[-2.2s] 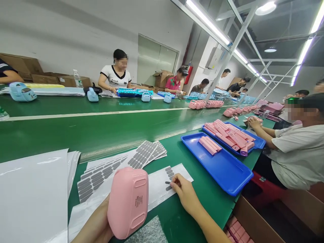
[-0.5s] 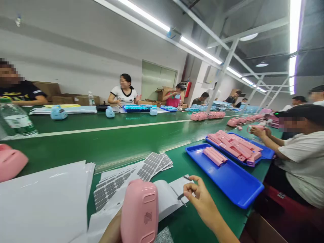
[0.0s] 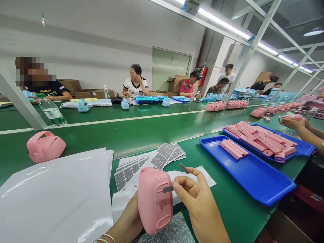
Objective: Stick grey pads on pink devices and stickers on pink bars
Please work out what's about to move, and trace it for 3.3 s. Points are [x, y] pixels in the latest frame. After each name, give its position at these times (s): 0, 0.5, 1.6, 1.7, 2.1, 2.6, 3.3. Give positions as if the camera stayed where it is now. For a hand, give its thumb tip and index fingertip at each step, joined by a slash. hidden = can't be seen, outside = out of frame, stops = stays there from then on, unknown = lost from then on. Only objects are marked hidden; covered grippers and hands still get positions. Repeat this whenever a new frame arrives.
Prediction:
pink device with handle: [155, 200] [155, 202] [153, 198] [151, 195] [149, 192] stops
grey oval pad: [168, 190] [163, 191] [157, 184] [154, 180] [152, 177] [153, 177] [154, 174]
grey oval pad: [184, 168] [182, 169] [175, 197] [173, 200] [158, 212] [158, 211] [158, 208]
left hand: [154, 184]/[154, 190] [155, 185]/[156, 189] [156, 185]/[156, 194] [156, 186]/[156, 192] [152, 186]/[158, 186] stops
right hand: [175, 179]/[184, 169] [171, 182]/[182, 170] [179, 192]/[177, 190] [177, 196]/[176, 195] [163, 199]/[160, 211] [162, 199]/[160, 211] [162, 197]/[161, 205]

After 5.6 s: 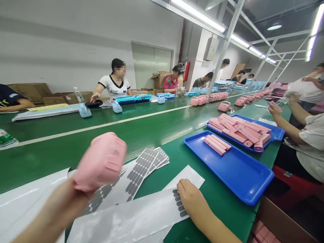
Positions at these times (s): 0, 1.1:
pink device with handle: [101, 162] [158, 206]
white backing strip with grey pads: [136, 217] [139, 223]
left hand: [90, 177]/[85, 172] [141, 192]/[143, 184]
right hand: [183, 188]/[177, 196] [190, 198]/[187, 185]

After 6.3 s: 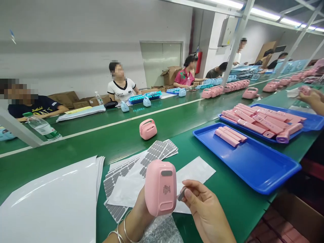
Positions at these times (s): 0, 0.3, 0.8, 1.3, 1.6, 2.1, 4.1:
pink device with handle: [160, 188] [162, 186] [162, 185] [162, 185] [162, 185] [163, 188] [125, 137]
grey oval pad: [182, 193] [176, 203] [171, 203] [171, 202] [171, 202] [171, 206] hidden
left hand: [161, 175]/[162, 184] [162, 175]/[169, 184] [162, 173]/[172, 183] [164, 178]/[170, 184] [164, 177]/[170, 183] [164, 178]/[166, 185] [134, 144]/[130, 136]
right hand: [186, 187]/[185, 185] [184, 196]/[182, 205] [179, 195]/[177, 205] [179, 195]/[176, 204] [178, 193]/[177, 203] [172, 196]/[176, 180] [174, 196]/[171, 190]

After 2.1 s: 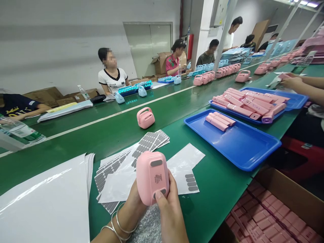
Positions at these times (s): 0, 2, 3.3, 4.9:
pink device with handle: [152, 178] [111, 132] [116, 135] [116, 135]
white backing strip with grey pads: [133, 186] [133, 186] [140, 165] [167, 176]
left hand: [152, 168]/[156, 175] [121, 138]/[117, 130] [128, 180]/[133, 182] outside
right hand: [159, 185]/[166, 169] [166, 184]/[163, 178] [184, 180]/[181, 173] [178, 178]/[172, 163]

